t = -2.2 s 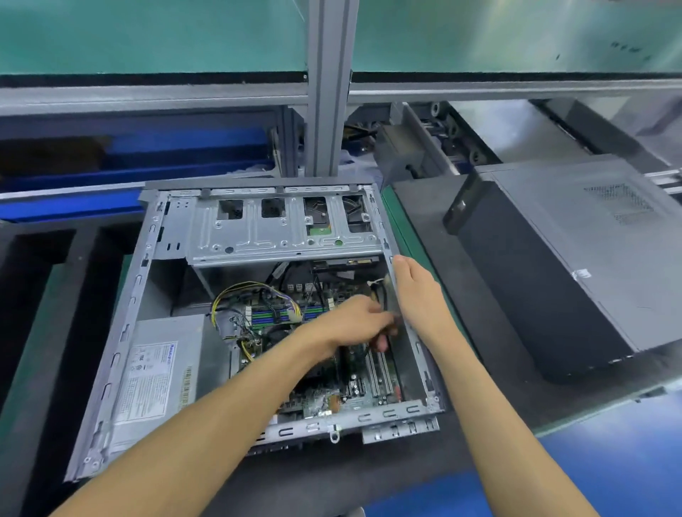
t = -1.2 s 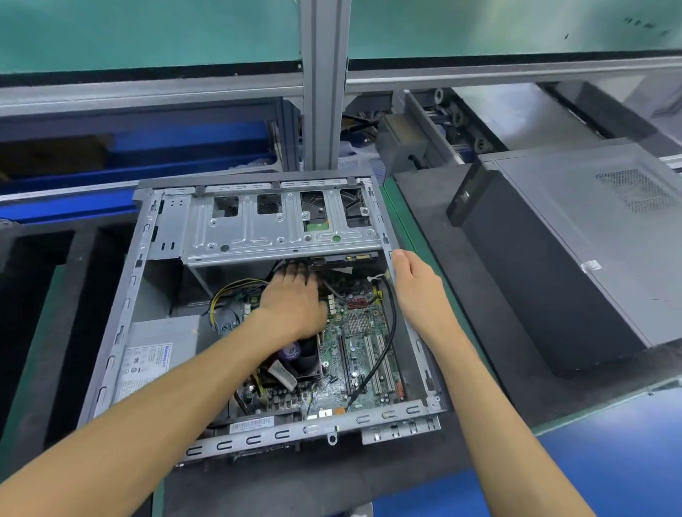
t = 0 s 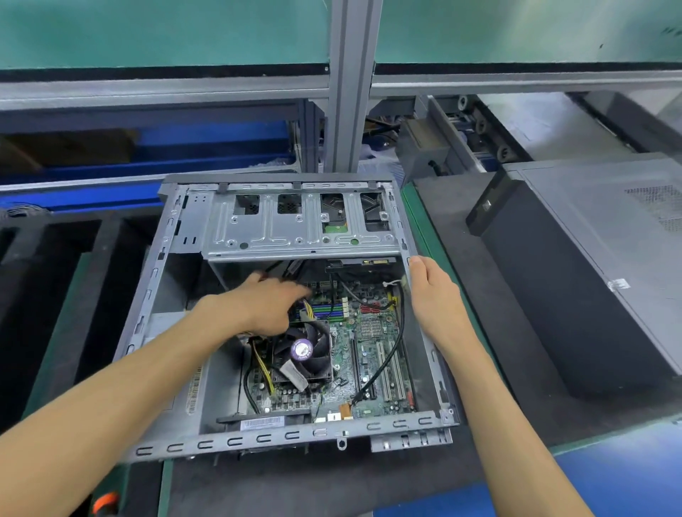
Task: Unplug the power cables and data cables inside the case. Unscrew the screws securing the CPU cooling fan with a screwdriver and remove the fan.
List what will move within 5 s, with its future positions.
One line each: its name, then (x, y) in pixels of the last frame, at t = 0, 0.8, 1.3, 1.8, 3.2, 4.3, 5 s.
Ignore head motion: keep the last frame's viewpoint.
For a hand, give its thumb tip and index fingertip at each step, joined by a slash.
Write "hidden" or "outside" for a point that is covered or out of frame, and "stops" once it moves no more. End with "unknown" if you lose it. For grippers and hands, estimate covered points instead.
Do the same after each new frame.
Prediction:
orange and black screwdriver: (104, 504) (104, 504) (104, 504) (104, 504) (104, 504) outside (191, 251)
yellow and black power cable with white connector: (275, 292) (252, 296) (280, 285) (260, 276) (257, 281) hidden hidden
thin black data cable: (350, 290) (350, 290) (350, 290) (354, 298) (286, 290) hidden hidden
left hand: (275, 313)/(306, 287) (245, 305)/(267, 291) (293, 279)/(290, 287) (371, 300)/(357, 318) (276, 299)/(286, 287) outside (135, 388)/(188, 398)
right hand: (416, 258)/(409, 278) (416, 260)/(416, 277) (416, 260)/(414, 273) (415, 258)/(409, 272) (286, 304)/(281, 270) outside (54, 203)/(43, 195)

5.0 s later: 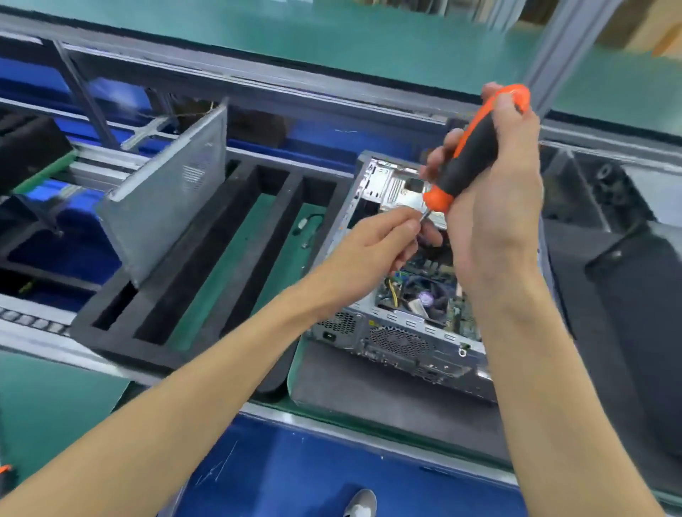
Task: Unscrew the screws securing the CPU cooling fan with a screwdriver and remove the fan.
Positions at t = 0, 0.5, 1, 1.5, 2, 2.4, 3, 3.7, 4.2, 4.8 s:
orange and black screwdriver: (460, 168) (570, 207) (506, 252) (488, 249) (489, 256) (486, 248) (480, 253) (484, 262) (485, 258) (492, 256)
left hand: (411, 226)/(432, 244) (446, 310)/(444, 268) (445, 321)/(441, 280) (446, 321)/(443, 280) (445, 321)/(443, 283) (444, 323)/(440, 282) (446, 321)/(446, 280) (505, 279)/(492, 249) (508, 269)/(495, 254) (496, 273)/(496, 259)
right hand: (497, 106)/(473, 106) (639, 145)/(587, 174) (533, 213)/(512, 232) (507, 203)/(504, 235) (496, 248)/(502, 246) (482, 235)/(479, 217) (476, 218)/(475, 197) (516, 187)/(496, 214) (512, 181)/(495, 220) (512, 186)/(511, 224)

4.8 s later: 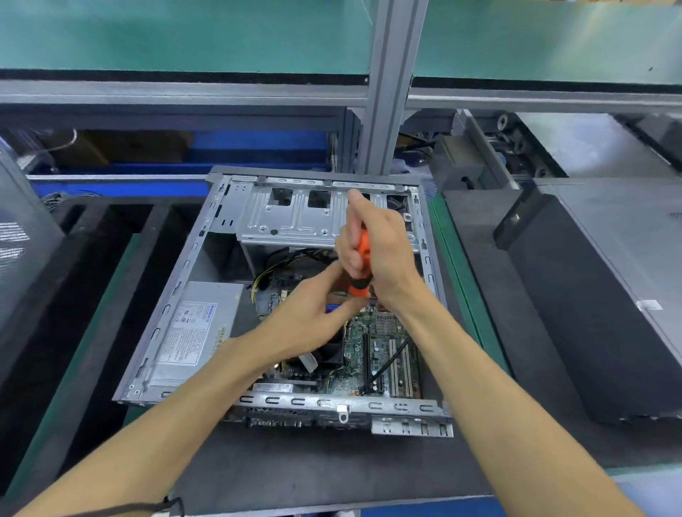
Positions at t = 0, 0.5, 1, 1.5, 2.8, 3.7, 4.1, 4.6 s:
orange and black screwdriver: (361, 277) (360, 276) (354, 279) (352, 257) (375, 308) (359, 312) stops
left hand: (368, 299)/(369, 278) (364, 295)/(357, 269) (366, 296)/(364, 264) (358, 283)/(348, 255) (321, 331)/(330, 333) (320, 330)/(330, 330) (317, 332)/(327, 335) (366, 311)/(381, 271)
right hand: (350, 195)/(355, 246) (353, 190)/(343, 228) (350, 207)/(341, 253) (327, 228)/(334, 228) (392, 259)/(378, 273) (359, 255)/(360, 273) (356, 255)/(348, 287) (381, 234)/(335, 298)

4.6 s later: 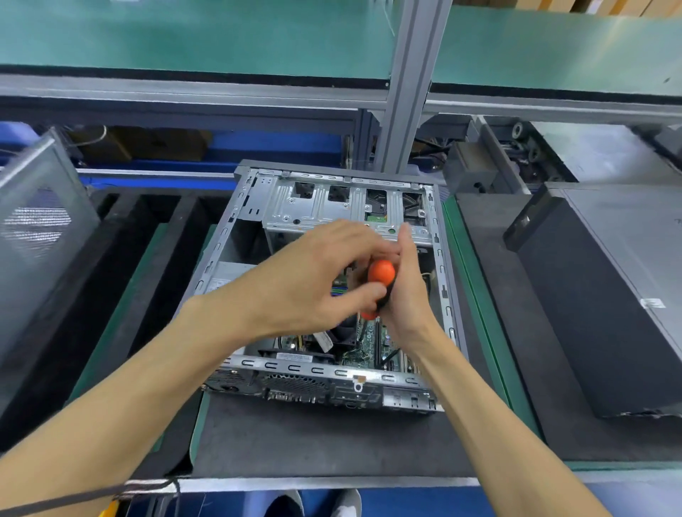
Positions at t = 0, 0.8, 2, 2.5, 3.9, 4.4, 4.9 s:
orange and black screwdriver: (376, 292) (354, 280) (379, 284) (364, 283) (377, 290) stops
left hand: (385, 286)/(399, 252) (384, 258)/(343, 244) (413, 282)/(382, 258) (411, 249)/(360, 241) (399, 279)/(373, 263) (404, 277)/(385, 266) (402, 280)/(376, 262)
right hand: (400, 220)/(356, 277) (336, 295)/(336, 293) (359, 305)/(361, 301) (355, 304)/(354, 298) (356, 311)/(361, 299) stops

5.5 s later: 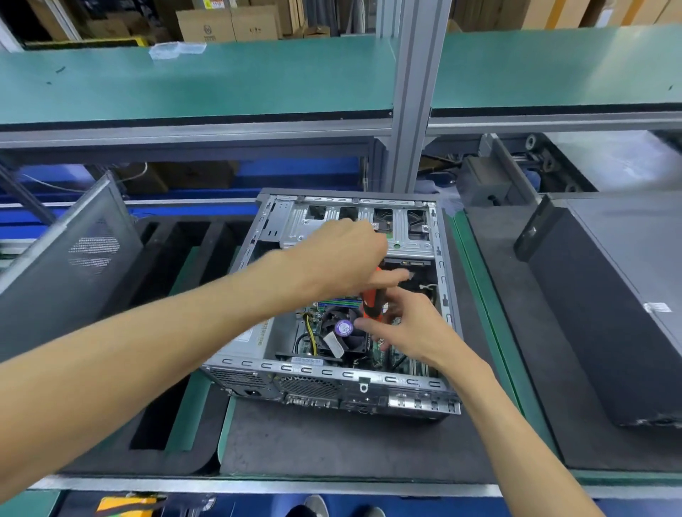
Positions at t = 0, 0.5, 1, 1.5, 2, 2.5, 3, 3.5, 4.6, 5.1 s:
orange and black screwdriver: (372, 302) (386, 248) (342, 270) (344, 272) (317, 260) (311, 264) (296, 262) (297, 263) (300, 262) (306, 261)
left hand: (407, 270)/(356, 265) (306, 299)/(322, 300) (313, 299)/(308, 296) (319, 303)/(316, 300) (318, 227)/(335, 229) (335, 242)/(288, 236) (323, 230)/(280, 226) (317, 241)/(278, 235) (314, 252)/(309, 243) (307, 256)/(320, 246)
right hand: (354, 321)/(362, 308) (368, 243)/(359, 255) (320, 274)/(323, 280) (326, 276)/(327, 280) (312, 282)/(305, 286) (292, 279)/(303, 274) (284, 276)/(289, 264) (291, 281)/(297, 258) (290, 278)/(297, 261) (295, 274)/(298, 266)

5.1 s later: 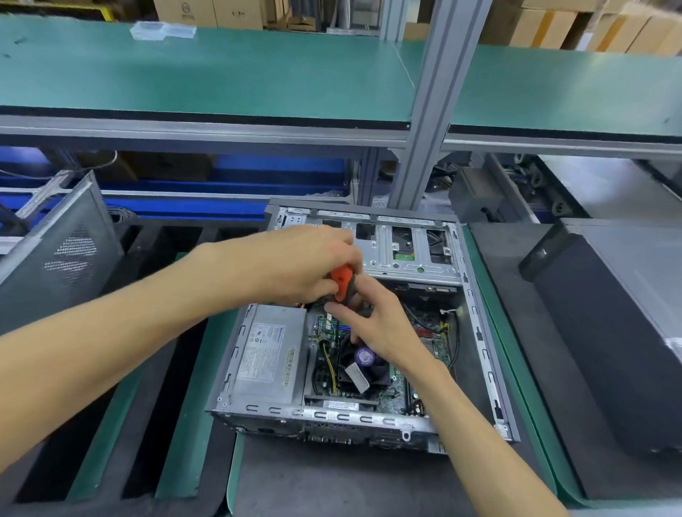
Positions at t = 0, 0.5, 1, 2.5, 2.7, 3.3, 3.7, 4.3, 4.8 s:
orange and black screwdriver: (341, 292) (345, 297) (347, 296) (337, 291) (370, 283) (398, 289) (363, 315) (336, 321) (343, 319)
left hand: (344, 288)/(356, 275) (345, 292)/(371, 278) (359, 291)/(369, 267) (364, 267)/(313, 267) (340, 250)/(308, 294) (317, 349)/(310, 357) (307, 349)/(301, 357) (356, 312)/(348, 298) (358, 313)/(345, 296)
right hand: (325, 304)/(333, 298) (326, 306)/(337, 304) (321, 306)/(334, 304) (315, 300)/(326, 293) (353, 277)/(359, 279) (390, 282)/(387, 283) (350, 314)/(348, 314) (325, 340)/(328, 331) (331, 339)/(340, 332)

